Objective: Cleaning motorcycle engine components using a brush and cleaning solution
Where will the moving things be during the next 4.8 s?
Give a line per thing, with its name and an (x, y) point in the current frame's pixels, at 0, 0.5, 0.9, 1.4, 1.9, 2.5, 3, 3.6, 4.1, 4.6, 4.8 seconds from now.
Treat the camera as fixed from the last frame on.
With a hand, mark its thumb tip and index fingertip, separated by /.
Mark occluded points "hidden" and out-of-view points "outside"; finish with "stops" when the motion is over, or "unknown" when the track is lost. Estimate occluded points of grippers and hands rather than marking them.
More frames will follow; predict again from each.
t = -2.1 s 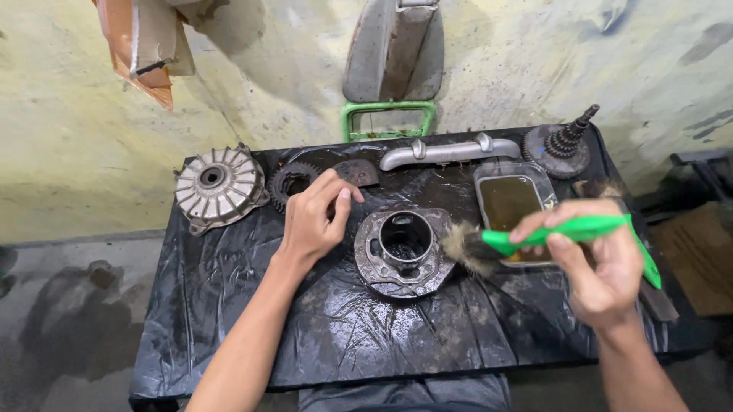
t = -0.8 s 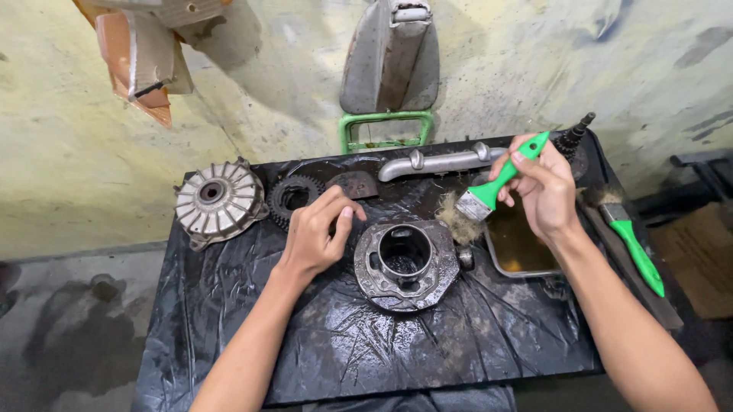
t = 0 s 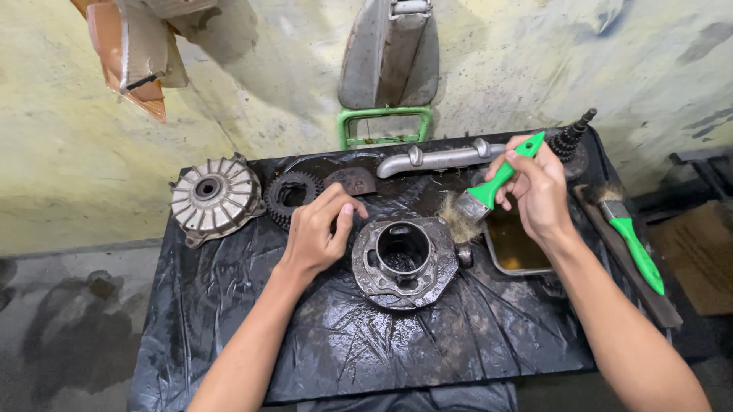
green-handled paintbrush: (495, 184) (496, 180) (496, 181) (493, 182) (508, 176) (530, 180) (533, 175) (497, 188) stops
right hand: (512, 151)/(510, 146) (514, 146)/(512, 141) (515, 148)/(513, 141) (516, 148)/(512, 138) (531, 142)/(531, 130) (537, 147)/(534, 138) (542, 148)/(540, 139) (509, 157)/(511, 147) (512, 154)/(512, 146) (508, 158)/(509, 148) (515, 156)/(517, 147)

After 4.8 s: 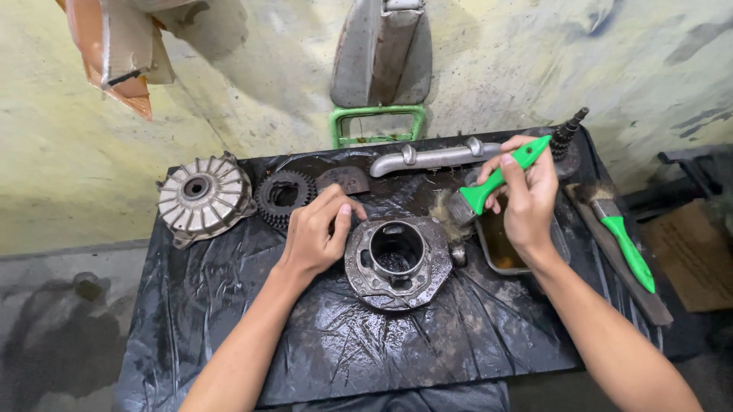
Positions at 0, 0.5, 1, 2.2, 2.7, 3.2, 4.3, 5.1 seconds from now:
right hand: (507, 155)/(508, 146) (507, 154)/(507, 144) (509, 152)/(510, 143) (517, 152)/(517, 143) (528, 148)/(526, 139) (525, 146)/(523, 136) (519, 151)/(519, 142) (509, 153)/(510, 143)

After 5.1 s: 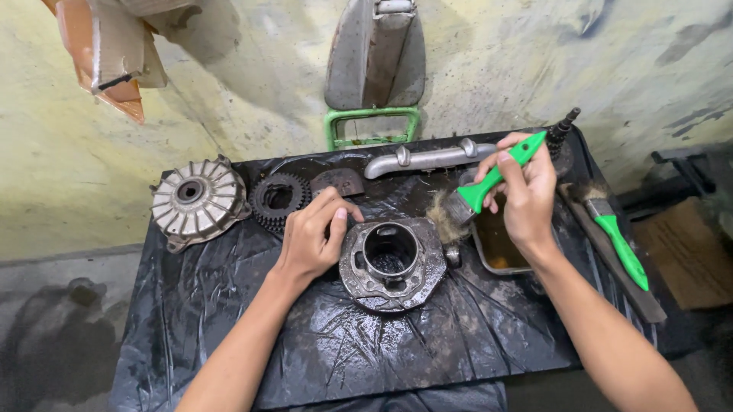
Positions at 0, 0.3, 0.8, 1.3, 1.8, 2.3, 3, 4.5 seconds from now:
green-handled paintbrush: (483, 188) (487, 183) (491, 184) (491, 182) (490, 183) (492, 188) (492, 186) (524, 167)
right hand: (503, 153)/(505, 144) (511, 150)/(511, 142) (519, 150)/(519, 140) (517, 149)/(517, 139) (516, 150)/(516, 141) (516, 155)/(515, 143) (517, 151)/(518, 141) (536, 138)/(539, 134)

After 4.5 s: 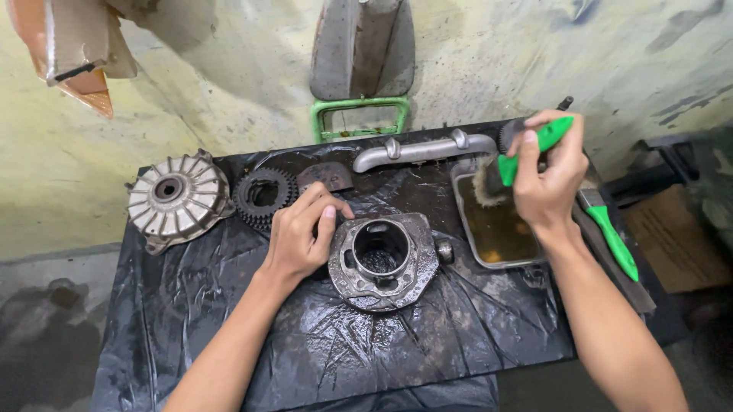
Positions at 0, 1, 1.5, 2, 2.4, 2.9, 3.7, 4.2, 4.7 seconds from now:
green-handled paintbrush: (519, 160) (451, 177) (468, 194) (488, 200) (501, 257) (494, 308) (395, 346) (364, 347) (333, 305)
left hand: (332, 208)/(347, 216) (325, 204)/(339, 212) (322, 202)/(338, 210) (320, 205)/(337, 211) (322, 203)/(339, 210) (318, 202)/(336, 209) (298, 192)/(319, 196) (285, 186)/(309, 189) (281, 183)/(303, 187)
right hand: (531, 130)/(533, 125) (464, 130)/(460, 118) (479, 149)/(474, 140) (514, 163)/(522, 160) (537, 235)/(553, 236) (532, 294)/(545, 295) (413, 362)/(432, 369) (355, 380)/(369, 385) (327, 336)/(313, 328)

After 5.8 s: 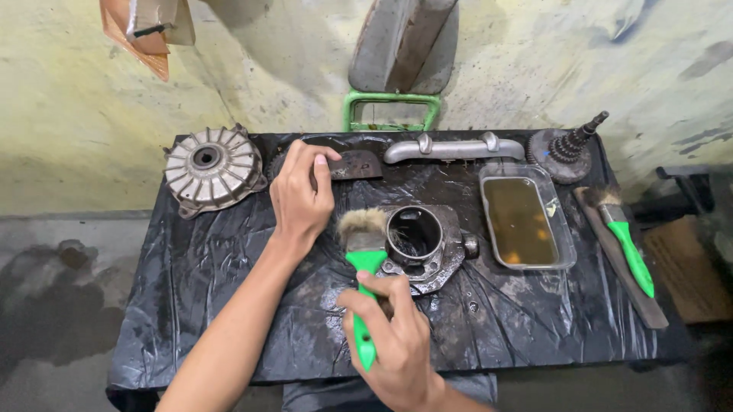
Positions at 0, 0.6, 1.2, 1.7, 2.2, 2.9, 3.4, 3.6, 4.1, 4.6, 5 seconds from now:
green-handled paintbrush: (366, 277) (394, 322) (506, 298) (535, 262) (523, 270) (527, 261) (529, 241) (529, 241) (526, 238) (509, 231) (510, 239)
right hand: (353, 306)/(342, 298) (391, 345)/(399, 360) (526, 296)/(567, 290) (568, 256)/(596, 258) (558, 265)/(586, 274) (554, 253)/(585, 258) (558, 236)/(584, 242) (559, 236)/(581, 238) (552, 237)/(572, 240) (527, 232)/(546, 234) (532, 241)/(546, 248)

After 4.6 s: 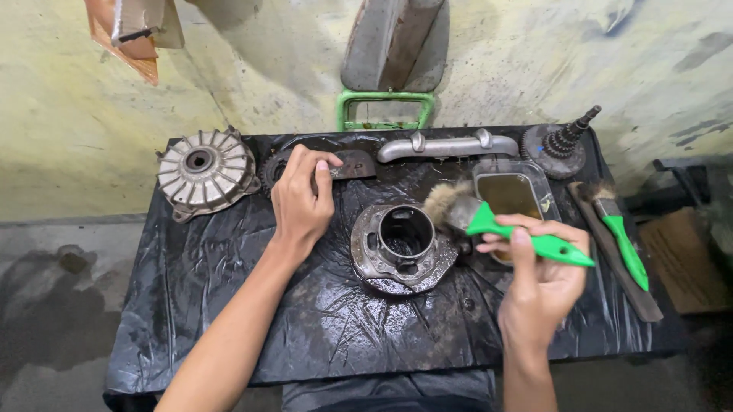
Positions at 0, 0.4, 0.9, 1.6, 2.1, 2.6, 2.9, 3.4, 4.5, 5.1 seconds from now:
green-handled paintbrush: (502, 229) (502, 237) (515, 284) (511, 297) (517, 255) (501, 241) (500, 243) (492, 246) (409, 330) (364, 301)
right hand: (519, 229)/(538, 231) (524, 239)/(538, 245) (538, 287)/(560, 300) (535, 302)/(559, 314) (541, 257)/(562, 266) (519, 247)/(538, 255) (517, 250)/(536, 258) (512, 254)/(529, 260) (420, 352)/(438, 360) (342, 326)/(355, 324)

